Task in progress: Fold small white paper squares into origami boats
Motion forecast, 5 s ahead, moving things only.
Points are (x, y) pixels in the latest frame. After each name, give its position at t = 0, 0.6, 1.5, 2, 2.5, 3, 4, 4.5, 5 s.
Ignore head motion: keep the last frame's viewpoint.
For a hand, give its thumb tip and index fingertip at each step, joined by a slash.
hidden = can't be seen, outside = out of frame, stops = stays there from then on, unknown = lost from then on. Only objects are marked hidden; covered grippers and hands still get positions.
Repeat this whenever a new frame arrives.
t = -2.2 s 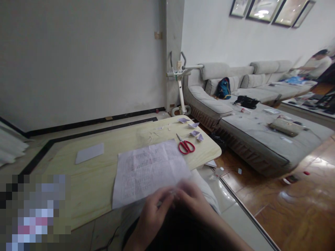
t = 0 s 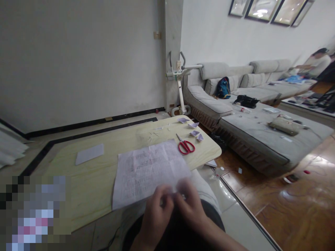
left hand: (168, 195)/(171, 188) (170, 195)/(174, 195) (171, 193)/(171, 192) (174, 193)/(175, 203) (166, 188)/(168, 185) (171, 192)/(168, 187) (171, 196)/(175, 196) (172, 193)/(175, 199) (170, 192)/(171, 209)
right hand: (177, 193)/(179, 195) (178, 194)/(177, 195) (177, 190)/(178, 187) (174, 189)/(175, 196) (176, 195)/(169, 193) (175, 189)/(174, 192) (176, 193)/(177, 199) (176, 191)/(177, 198) (175, 191)/(176, 196)

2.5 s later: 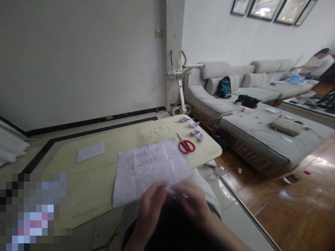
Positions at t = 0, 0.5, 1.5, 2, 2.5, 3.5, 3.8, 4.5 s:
left hand: (166, 187)/(168, 184) (171, 191)/(168, 186) (172, 194)/(176, 195) (173, 192)/(176, 198) (170, 191)/(171, 207) (171, 194)/(169, 209) (172, 193)/(172, 206) (171, 191)/(171, 202)
right hand: (176, 194)/(169, 192) (175, 188)/(175, 191) (176, 192)/(178, 198) (177, 190)/(178, 197) (175, 190)/(176, 195) (174, 191)/(177, 202) (175, 190)/(177, 199) (174, 188)/(179, 197)

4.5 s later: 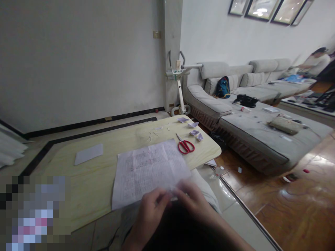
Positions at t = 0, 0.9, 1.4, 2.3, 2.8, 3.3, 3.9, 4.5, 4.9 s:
left hand: (171, 192)/(171, 203) (167, 193)/(169, 195) (167, 192)/(168, 185) (170, 199)/(170, 189) (170, 194)/(172, 193) (169, 192)/(172, 193) (170, 189)/(172, 195) (165, 192)/(166, 204) (166, 190)/(163, 208)
right hand: (174, 189)/(179, 198) (177, 192)/(180, 198) (179, 189)/(175, 186) (178, 189)/(176, 193) (182, 188)/(179, 196) (180, 190)/(178, 193) (173, 190)/(175, 193) (174, 190)/(178, 198) (176, 187)/(182, 198)

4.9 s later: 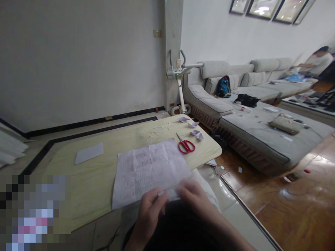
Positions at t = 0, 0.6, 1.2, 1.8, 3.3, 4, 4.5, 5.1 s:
white origami paper boat: (169, 192) (171, 194) (176, 195) (171, 197) (169, 196) (172, 199) (172, 191) (170, 191)
left hand: (167, 190)/(164, 208) (169, 190)/(166, 206) (176, 196)/(174, 212) (176, 195)/(174, 210) (171, 194)/(171, 212) (170, 193)/(167, 215) (171, 190)/(171, 205) (168, 186)/(172, 196)
right hand: (176, 187)/(182, 197) (174, 192)/(178, 205) (174, 194)/(178, 212) (177, 187)/(182, 201) (173, 192)/(177, 208) (175, 193)/(179, 207) (177, 190)/(175, 192) (177, 191)/(169, 191)

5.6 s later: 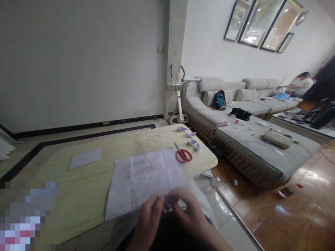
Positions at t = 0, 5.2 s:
white origami paper boat: (166, 203) (198, 152)
right hand: (173, 202)/(168, 204) (198, 150)/(197, 148)

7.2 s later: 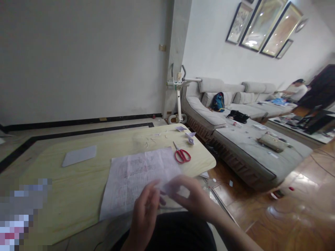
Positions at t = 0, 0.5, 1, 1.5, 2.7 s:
white origami paper boat: (167, 189) (204, 152) (201, 149) (198, 148) (198, 148)
small white paper square: (80, 155) (80, 155) (80, 155) (83, 154) (79, 143)
left hand: (156, 189)/(159, 184) (160, 194)/(166, 196) (145, 185)/(151, 188) (87, 158)/(89, 156) (69, 141)/(71, 142)
right hand: (171, 194)/(169, 190) (203, 152)/(202, 152) (200, 150)/(202, 148) (201, 148)/(203, 145) (197, 154)/(195, 152)

